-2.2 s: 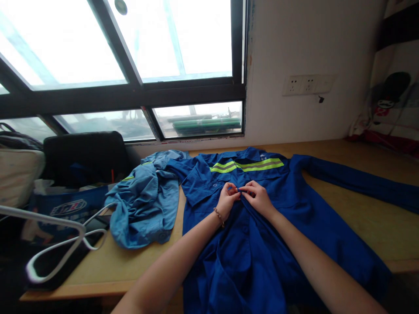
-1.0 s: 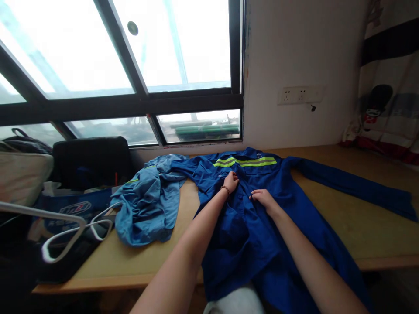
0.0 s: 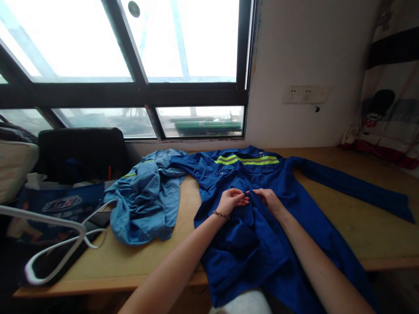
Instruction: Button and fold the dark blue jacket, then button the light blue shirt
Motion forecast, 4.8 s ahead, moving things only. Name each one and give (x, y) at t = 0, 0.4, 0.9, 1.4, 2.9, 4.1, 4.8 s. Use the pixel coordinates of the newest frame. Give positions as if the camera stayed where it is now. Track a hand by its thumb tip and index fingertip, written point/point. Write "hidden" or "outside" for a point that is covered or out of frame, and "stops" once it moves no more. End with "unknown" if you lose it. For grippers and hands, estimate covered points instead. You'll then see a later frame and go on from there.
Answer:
dark blue jacket with reflective stripes: (255, 214) (256, 216) (256, 216) (257, 217) (256, 216) (261, 197) (266, 207)
left hand: (247, 195)/(243, 195) (250, 197)/(245, 196) (251, 200)/(248, 199) (248, 197)/(242, 198) (246, 196)/(238, 195) (246, 189)/(247, 182) (191, 278)/(205, 269)
right hand: (255, 193)/(248, 192) (256, 195)/(249, 194) (250, 198)/(249, 198) (247, 202)/(250, 201) (247, 202)/(255, 205) (277, 266)/(277, 236) (404, 262)/(380, 234)

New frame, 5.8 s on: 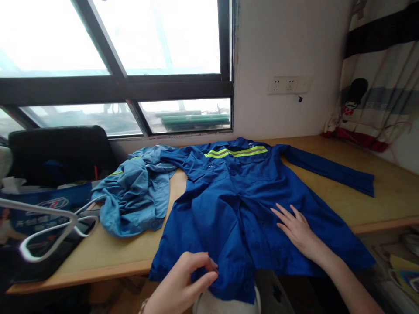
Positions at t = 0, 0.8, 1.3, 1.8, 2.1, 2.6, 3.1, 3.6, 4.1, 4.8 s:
dark blue jacket with reflective stripes: (245, 199) (241, 173) (242, 173) (241, 175) (237, 176) (238, 176) (242, 175) stops
left hand: (211, 272)/(212, 277) (226, 179)/(226, 174) (237, 189)/(226, 195) (215, 196)/(223, 198) (214, 198)/(219, 200) (230, 174)/(229, 173) (241, 182)/(238, 179) (241, 182)/(238, 179) (243, 181)/(243, 184) (240, 184)/(236, 182)
right hand: (280, 224)/(273, 210) (252, 186)/(255, 173) (250, 188)/(255, 186) (254, 181)/(255, 183) (237, 190)/(248, 196) (247, 182)/(244, 181) unknown

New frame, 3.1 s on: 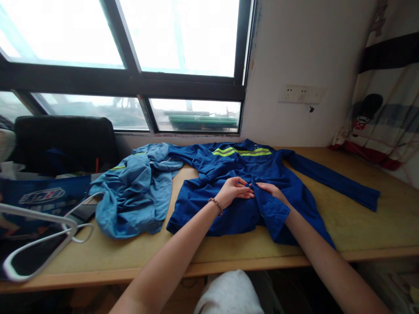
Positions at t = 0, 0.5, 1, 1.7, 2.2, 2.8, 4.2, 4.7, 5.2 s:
left hand: (252, 189)/(247, 185) (252, 189)/(248, 185) (254, 188)/(253, 191) (249, 191)/(245, 188) (249, 191)/(245, 186) (245, 189)/(243, 182) (255, 214)/(255, 208) (250, 195)/(248, 194) (261, 212)/(257, 209)

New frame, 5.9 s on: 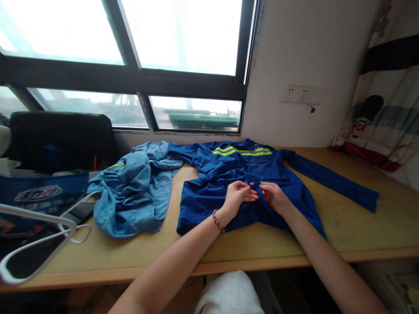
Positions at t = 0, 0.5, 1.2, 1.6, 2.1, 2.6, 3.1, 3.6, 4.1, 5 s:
dark blue jacket with reflective stripes: (253, 179) (253, 178) (253, 178) (253, 179) (253, 178) (253, 178) (251, 187) (258, 200) (267, 218) (252, 211)
left hand: (252, 186)/(249, 187) (253, 184)/(250, 185) (256, 189)/(251, 189) (251, 189)/(247, 188) (252, 190)/(246, 185) (257, 197)/(256, 189) (171, 229)/(174, 225) unknown
right hand: (259, 187)/(253, 185) (261, 185)/(256, 183) (254, 192)/(256, 193) (254, 192)/(255, 189) (253, 189)/(256, 192) (264, 189)/(264, 193) (337, 232)/(327, 222) unknown

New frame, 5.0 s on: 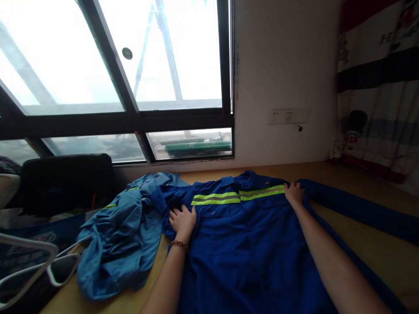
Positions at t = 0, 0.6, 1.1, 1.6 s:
right hand: (287, 185)/(292, 186) (330, 184)/(334, 184) (366, 183)/(360, 184) unknown

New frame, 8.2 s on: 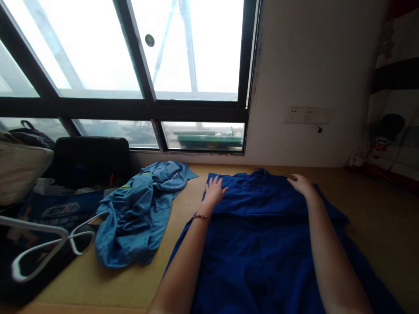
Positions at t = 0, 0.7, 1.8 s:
dark blue jacket with reflective stripes: (261, 237) (264, 236) (274, 259)
left hand: (226, 190)/(222, 182) (217, 188)/(212, 188) (180, 260)/(191, 226)
right hand: (289, 181)/(293, 177) (307, 196)/(316, 196) (368, 270)/(376, 236)

